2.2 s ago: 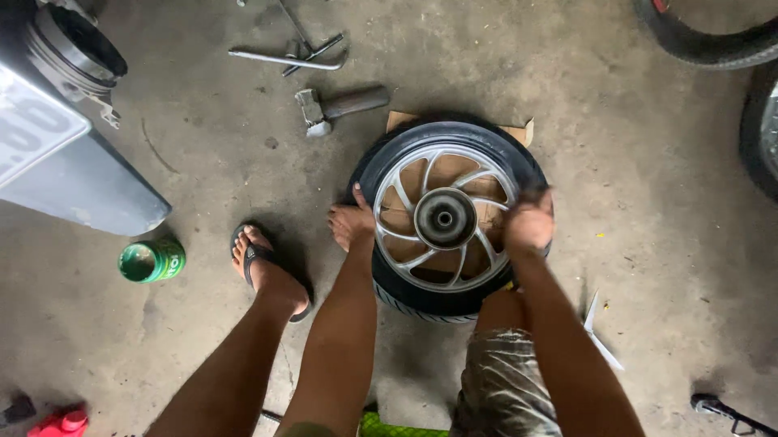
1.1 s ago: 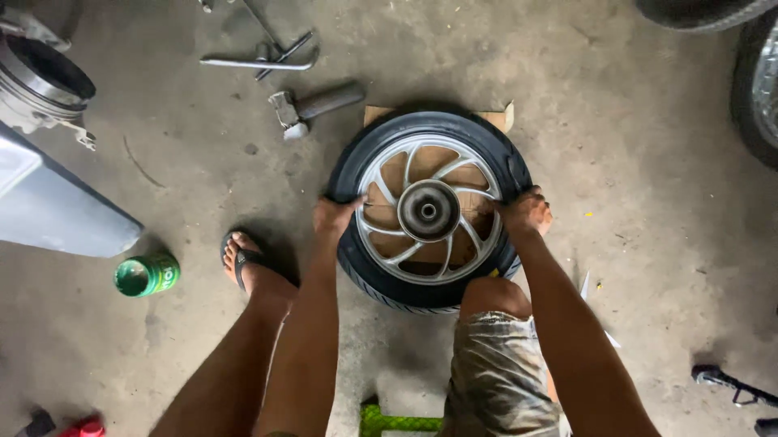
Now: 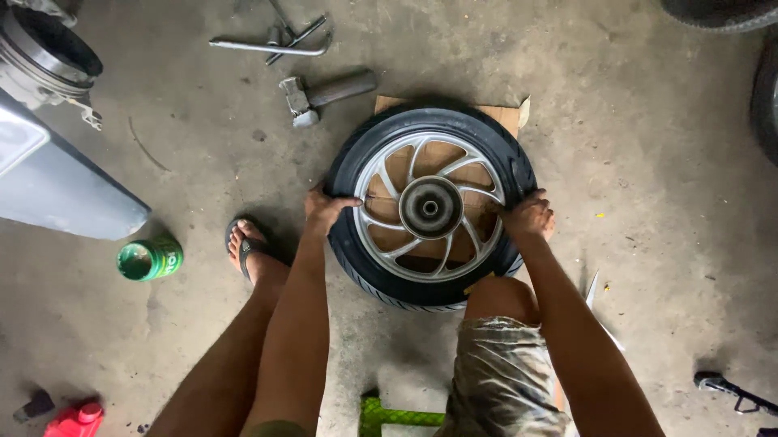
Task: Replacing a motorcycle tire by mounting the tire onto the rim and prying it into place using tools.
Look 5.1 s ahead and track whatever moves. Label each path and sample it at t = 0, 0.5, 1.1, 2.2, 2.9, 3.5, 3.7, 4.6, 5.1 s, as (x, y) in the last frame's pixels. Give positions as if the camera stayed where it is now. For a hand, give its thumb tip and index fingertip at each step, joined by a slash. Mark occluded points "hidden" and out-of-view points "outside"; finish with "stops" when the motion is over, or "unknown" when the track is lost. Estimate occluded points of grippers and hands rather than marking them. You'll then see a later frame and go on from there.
metal tire lever: hidden (384, 186) (382, 194) (380, 198) (380, 199) (383, 204) (382, 206) (375, 202) (364, 230)
left hand: (365, 203)/(337, 186) (355, 183)/(318, 179) (333, 168)/(327, 196) (361, 189)/(324, 177) (354, 189)/(327, 184) (340, 175)/(325, 191) (338, 173)/(326, 194) (333, 170)/(329, 197) (332, 172)/(330, 201)
right hand: (498, 205)/(549, 190) (397, 190)/(396, 177) (382, 196)/(389, 186) (385, 197)/(394, 184) (391, 197)/(394, 188) (393, 201)/(395, 193) (393, 205)/(394, 197) (375, 203)/(378, 202) (355, 239)/(369, 238)

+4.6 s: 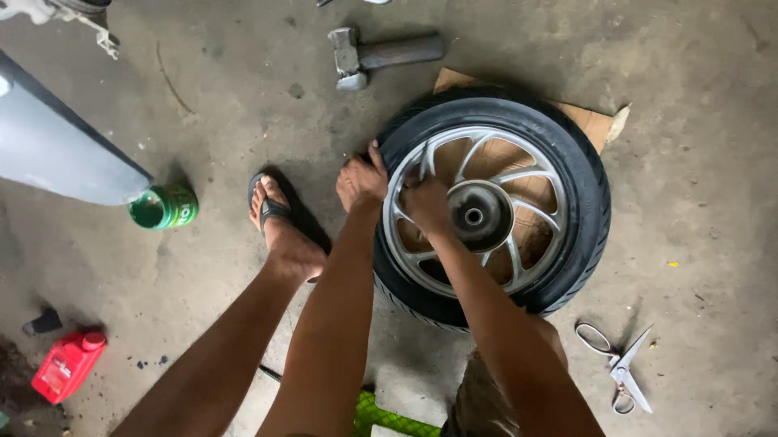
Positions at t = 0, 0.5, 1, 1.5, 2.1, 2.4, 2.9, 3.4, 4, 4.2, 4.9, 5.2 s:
metal tire lever: (413, 182) (397, 206) (397, 210) (396, 211) (398, 212) (404, 211) (415, 255) (404, 250) (412, 255) (392, 278) (380, 290) (379, 303)
left hand: (372, 142)/(363, 168) (371, 143)/(363, 172) (369, 144)/(367, 171) (367, 145)/(367, 169) (367, 147)/(364, 169) (367, 150)/(362, 172) (400, 162)/(372, 143) (393, 215)/(343, 171) (393, 219)/(353, 178) (395, 214)/(355, 179) (355, 180)/(355, 203) (356, 179)/(355, 204)
right hand: (413, 183)/(417, 182) (385, 216)/(400, 213) (388, 212)/(399, 223) (390, 215)/(402, 232) (390, 214)/(400, 226) (404, 212)/(403, 214) (413, 250)/(413, 248) (401, 252)/(399, 243) (400, 257)/(399, 259) (381, 258)/(387, 257) (359, 287)/(360, 307) (370, 301)/(369, 298)

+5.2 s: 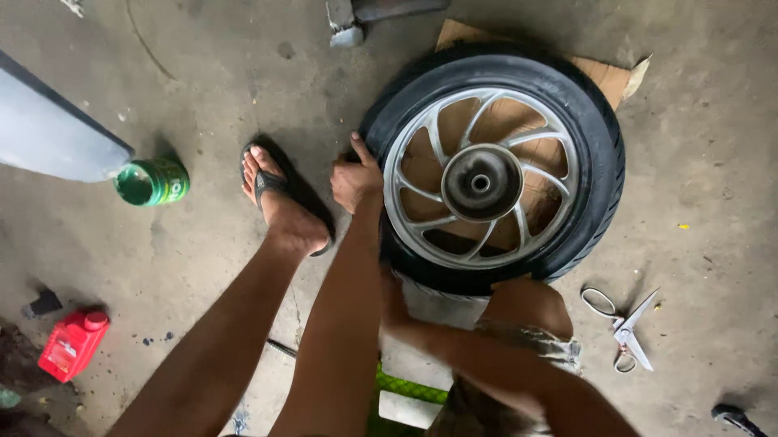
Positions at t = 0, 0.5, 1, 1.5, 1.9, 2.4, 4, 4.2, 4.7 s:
metal tire lever: (387, 267) (439, 249) (446, 165) (444, 151) (459, 147) (448, 82) (474, 42) (514, 53) (528, 177)
left hand: (359, 134)/(358, 162) (357, 129)/(357, 160) (360, 128)/(358, 156) (369, 129)/(357, 149) (375, 129)/(357, 144) stops
right hand: (378, 265)/(376, 262) (439, 263)/(443, 261) (433, 126)/(430, 118) (429, 113)/(425, 115) (432, 114)/(437, 118) (443, 90)/(454, 90) outside outside (554, 196)/(531, 171)

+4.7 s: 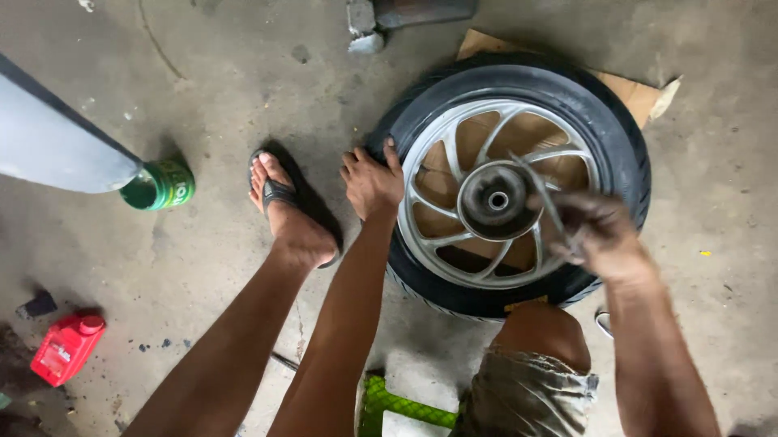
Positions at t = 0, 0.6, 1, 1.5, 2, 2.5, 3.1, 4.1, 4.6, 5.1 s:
motorcycle wheel with black tire and silver rim: (506, 192) (507, 193) (507, 193) (507, 192) (508, 191) (508, 189) (502, 184) (486, 182) (498, 176) (497, 172)
metal tire lever: (547, 206) (469, 212) (454, 265) (450, 272) (454, 277) (439, 310) (435, 292) (435, 292) (446, 288) (564, 176)
brown cardboard sheet: (529, 143) (529, 143) (529, 143) (529, 143) (529, 143) (529, 143) (529, 143) (501, 148) (514, 139) (514, 139)
left hand: (391, 142)/(367, 158) (393, 141)/(370, 157) (394, 141)/(370, 157) (394, 140)/(371, 157) (394, 138)/(370, 154) (390, 136)/(366, 150) (432, 255)/(364, 216) (389, 213)/(374, 220) stops
right hand: (573, 229)/(550, 200) (471, 220)/(471, 214) (455, 267)/(451, 263) (447, 276)/(447, 273) (455, 294)/(468, 293) (431, 303)/(437, 298) (431, 292)/(442, 287) (430, 289)/(436, 280) (442, 303)/(455, 308) (545, 181)/(565, 180)

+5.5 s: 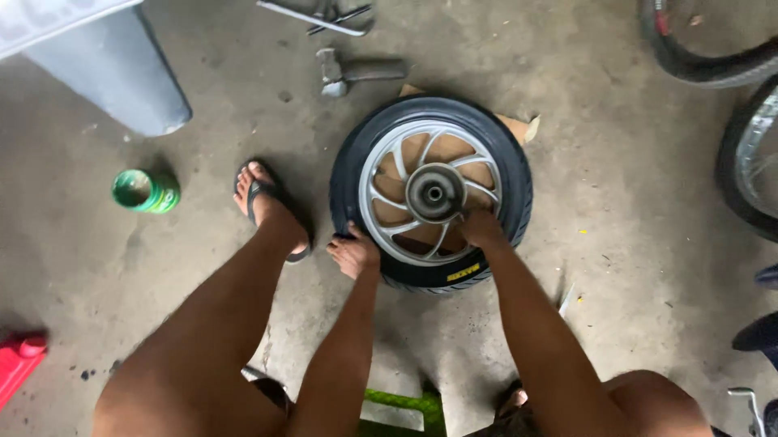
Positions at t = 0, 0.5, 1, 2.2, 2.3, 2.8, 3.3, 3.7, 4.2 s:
motorcycle wheel with black tire and silver rim: (433, 192) (437, 194) (437, 200) (443, 203) stops
metal tire lever: (463, 218) (422, 247) (418, 254) (388, 237) (387, 240) (399, 239) (366, 267) (364, 272) (405, 248)
brown cardboard sheet: (444, 165) (464, 190) (464, 198) stops
left hand: (350, 222)/(340, 238) (369, 138)/(346, 146) (355, 163)/(331, 179) (356, 172)/(341, 190) (356, 173)/(342, 190) (357, 175)/(343, 191) (357, 182)/(342, 197) stops
right hand: (462, 222)/(469, 224) (426, 245)/(429, 256) (424, 262)/(427, 255) (381, 233)/(381, 231) (379, 239)/(379, 240) (392, 236)/(402, 240) (361, 267)/(363, 276) (360, 272)/(359, 275) (403, 242)/(395, 243)

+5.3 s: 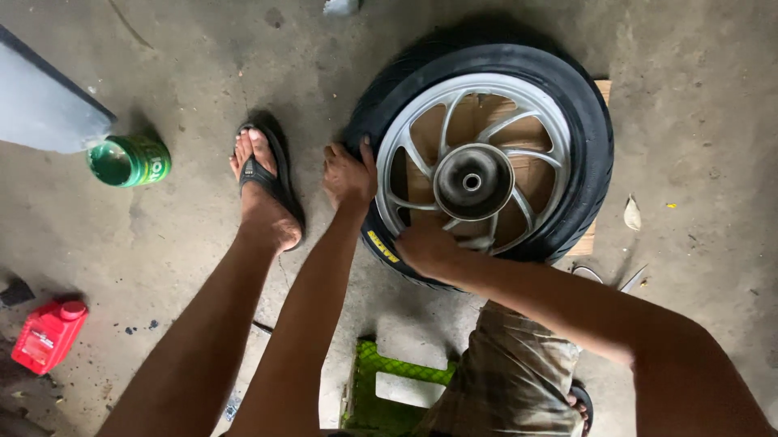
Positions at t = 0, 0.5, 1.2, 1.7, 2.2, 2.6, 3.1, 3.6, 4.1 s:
motorcycle wheel with black tire and silver rim: (477, 171) (477, 172) (468, 167) (467, 165) (480, 151) (470, 146) (463, 141) (464, 167) (463, 152)
metal tire lever: (406, 242) (406, 285) (385, 277) (444, 219) (523, 161) (515, 177) (555, 154) (524, 213) hidden
brown cardboard sheet: (507, 165) (507, 165) (507, 165) (507, 165) (507, 165) (491, 181) (485, 184) (487, 207) (467, 194)
left hand: (368, 141)/(345, 152) (369, 141)/(346, 153) (352, 190)/(344, 200) (352, 181)/(343, 196) (380, 210)/(381, 222) (386, 179)/(346, 172) (388, 173)/(330, 158) (392, 171)/(333, 142) (396, 164)/(336, 139)
right hand: (405, 242)/(415, 252) (396, 267)/(401, 266) (378, 257)/(375, 268) (445, 215)/(440, 203) (495, 154)/(531, 132) (507, 171)/(515, 167) (555, 165)/(555, 152) (538, 225)/(538, 209) (634, 247)/(625, 224)

